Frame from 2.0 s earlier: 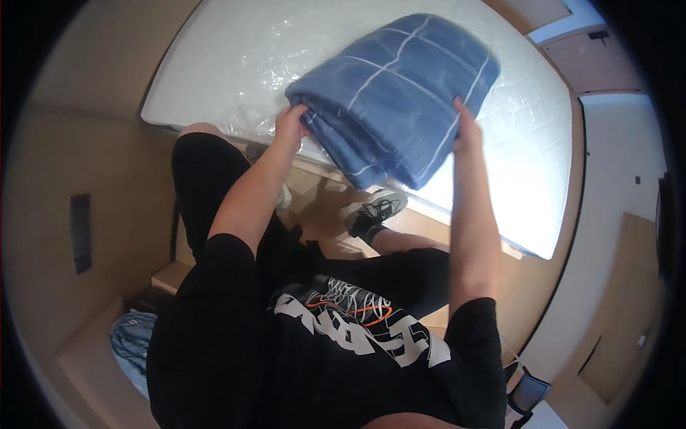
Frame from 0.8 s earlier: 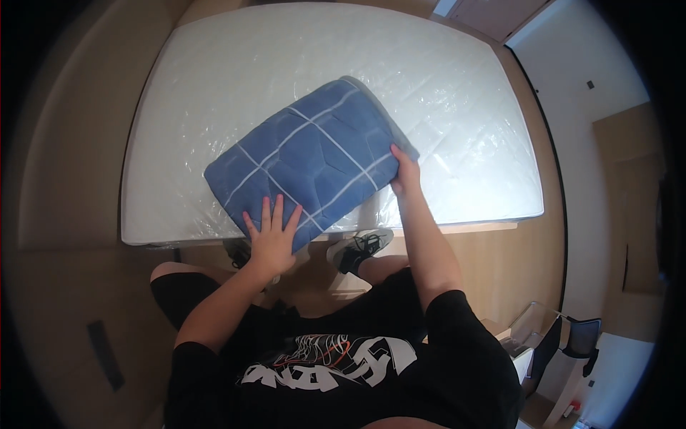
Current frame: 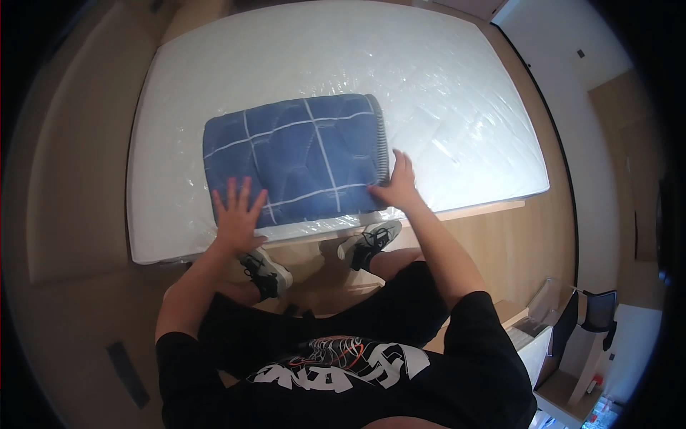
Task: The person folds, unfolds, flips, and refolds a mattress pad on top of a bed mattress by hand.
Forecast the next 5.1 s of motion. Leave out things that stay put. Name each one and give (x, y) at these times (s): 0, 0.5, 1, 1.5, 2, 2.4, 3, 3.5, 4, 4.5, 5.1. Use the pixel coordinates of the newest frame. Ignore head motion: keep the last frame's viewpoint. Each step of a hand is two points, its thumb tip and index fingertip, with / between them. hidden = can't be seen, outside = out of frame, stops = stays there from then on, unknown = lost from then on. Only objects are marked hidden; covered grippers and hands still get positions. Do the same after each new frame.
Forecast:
blue and purple checked mattress pad: (295, 158) (289, 163) (294, 159) (292, 159) (291, 161) (291, 164) (295, 165) (313, 167) (308, 166) (322, 169) (309, 174)
left hand: (256, 227)/(259, 190) (267, 204)/(260, 180) (261, 177)/(228, 151) (264, 180)/(230, 153) (288, 176)/(255, 140) (257, 179)/(224, 150) (226, 186)/(241, 190) (286, 221)/(295, 216) (308, 232)/(282, 219) (328, 249)/(327, 238) (221, 190)/(225, 177)
right hand: (368, 188)/(392, 156) (309, 160)/(321, 120) (336, 162)/(348, 132) (339, 160)/(348, 134) (323, 162)/(337, 122) (329, 168)/(341, 130) (367, 177)/(366, 188) (369, 153)/(369, 131) (345, 180)/(363, 146) (359, 171)/(366, 177) (352, 195)/(367, 208)

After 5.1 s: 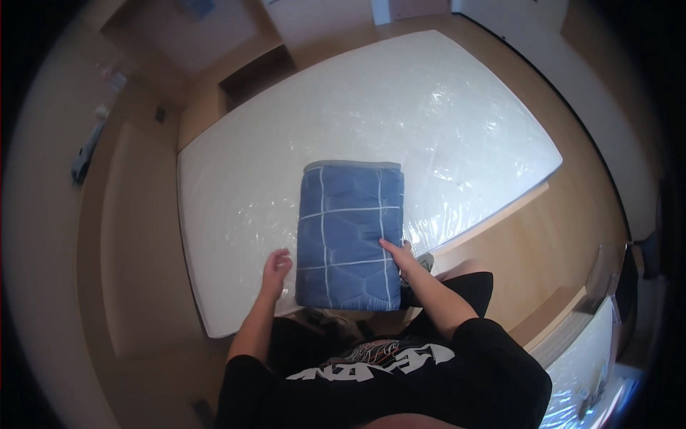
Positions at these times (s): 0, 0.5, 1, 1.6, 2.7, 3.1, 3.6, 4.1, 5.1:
blue and purple checked mattress pad: (349, 234) (353, 238) (358, 230) (361, 218) (360, 218) (332, 245) (312, 243) (361, 209) (298, 242)
left hand: (291, 263)/(291, 253) (300, 249)/(316, 249) (332, 262)/(320, 255) (363, 319)/(348, 304) (360, 341)/(350, 328) (354, 334)/(346, 318) (282, 288)/(271, 278) (231, 326)/(222, 329) (225, 365)/(225, 362)
right hand: (382, 241)/(401, 244) (388, 238)/(395, 227) (391, 225)/(412, 216) (430, 249)/(437, 251) (405, 258)/(407, 254) (336, 300)/(329, 282) (423, 250)/(412, 239) (509, 216)/(511, 218) (348, 216)/(323, 197)

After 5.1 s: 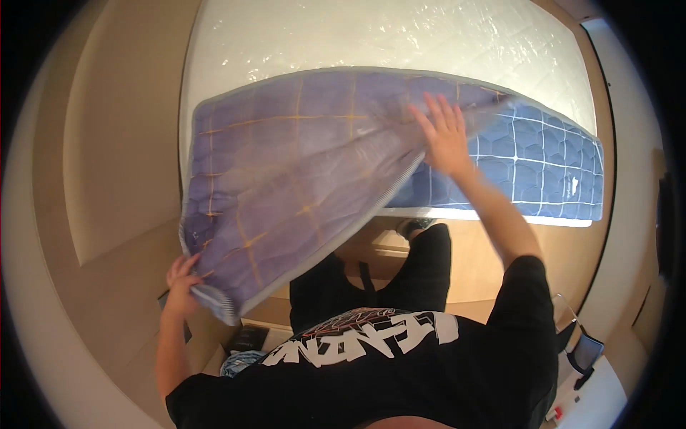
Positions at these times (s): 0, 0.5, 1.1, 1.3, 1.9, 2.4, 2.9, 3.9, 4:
blue and purple checked mattress pad: (359, 161) (389, 229) (379, 214) (372, 207) (386, 272) outside (355, 208) outside (429, 403)
left hand: (205, 288)/(204, 284) (212, 300)/(222, 287) (253, 308)/(260, 298) (256, 309)/(264, 302) (91, 255)/(100, 234) (76, 397)/(63, 371) (190, 305)/(197, 298) (32, 309)/(32, 287) (57, 286)/(60, 269)
right hand: (428, 156)/(419, 121) (434, 317)/(433, 305) (473, 282)/(455, 271) (469, 273)/(460, 261) (588, 240)/(584, 222) (614, 310)/(618, 290) (503, 297)/(500, 286) unknown

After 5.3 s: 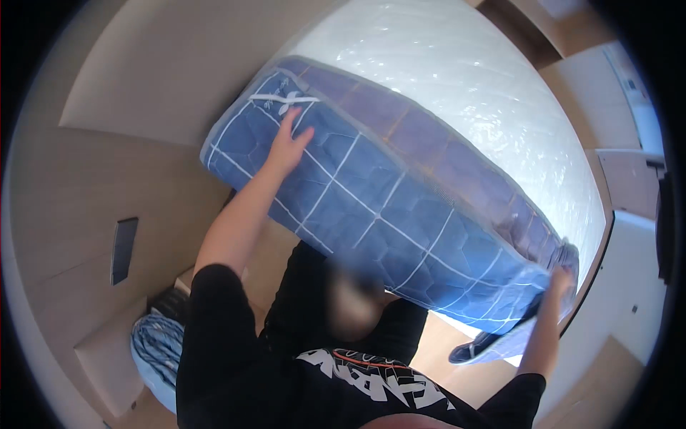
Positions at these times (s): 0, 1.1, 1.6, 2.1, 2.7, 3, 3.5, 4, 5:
blue and purple checked mattress pad: (386, 198) (323, 147) (330, 146) (356, 159) (354, 155) (368, 160) (427, 211) (478, 265) (514, 279)
left hand: (304, 129)/(293, 111) (224, 177)/(223, 171) (219, 176)/(219, 173) (235, 179)/(236, 177) (231, 184)/(231, 179) (226, 183)/(225, 179) (365, 230)/(367, 205) (438, 260)/(438, 234) (490, 327)/(482, 315)
right hand: (559, 268)/(560, 263) (320, 78)/(328, 81) (331, 88)/(342, 80) (438, 139)/(448, 141) (431, 119)/(435, 125) (432, 122)/(440, 120) (488, 315)/(504, 311) (504, 345)/(489, 346) (526, 306)/(520, 305)

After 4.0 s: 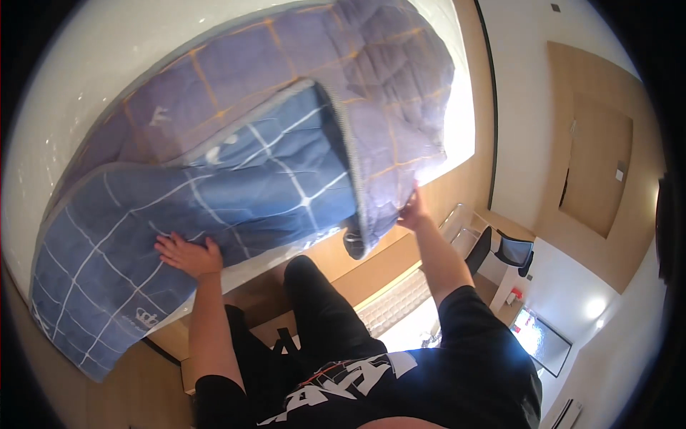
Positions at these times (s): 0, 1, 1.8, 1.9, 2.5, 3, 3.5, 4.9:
blue and purple checked mattress pad: (257, 166) (326, 116) (379, 108) (386, 109) (242, 167) (148, 225) (123, 248) (126, 269)
left hand: (206, 235)/(169, 231) (355, 204)/(333, 197) (459, 195)/(456, 186) (485, 172)/(478, 161) (307, 274)/(306, 270) (190, 291)/(187, 286) (178, 284)/(176, 278) (153, 312)/(152, 308)
right hand: (412, 182)/(398, 189) (401, 104)/(391, 110) (483, 41)/(479, 44) (485, 59)/(477, 60) (368, 138)/(354, 101) (344, 11)/outside (90, 144)/(89, 131) (91, 147)/(87, 135)

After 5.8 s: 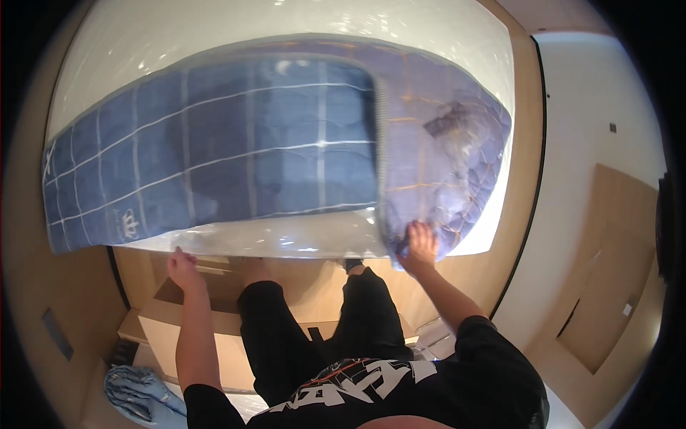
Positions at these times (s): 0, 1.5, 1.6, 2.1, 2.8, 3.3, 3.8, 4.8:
blue and purple checked mattress pad: (289, 139) (497, 171) (490, 151) (431, 137) (467, 146) (466, 147) (460, 148) (391, 140)
left hand: (179, 248)/(183, 249) (573, 187)/(567, 181) (576, 174)/(573, 160) (484, 187)/(467, 205) (492, 194)/(481, 201) (492, 198)/(490, 194) (492, 200)/(492, 198) (451, 267)/(446, 267)
right hand: (401, 255)/(411, 224) (564, 199)/(561, 174) (557, 157)/(556, 140) (492, 100)/(487, 95) (488, 90)/(487, 86) (495, 96)/(491, 93) (492, 99)/(492, 93) (507, 113)/(505, 110)

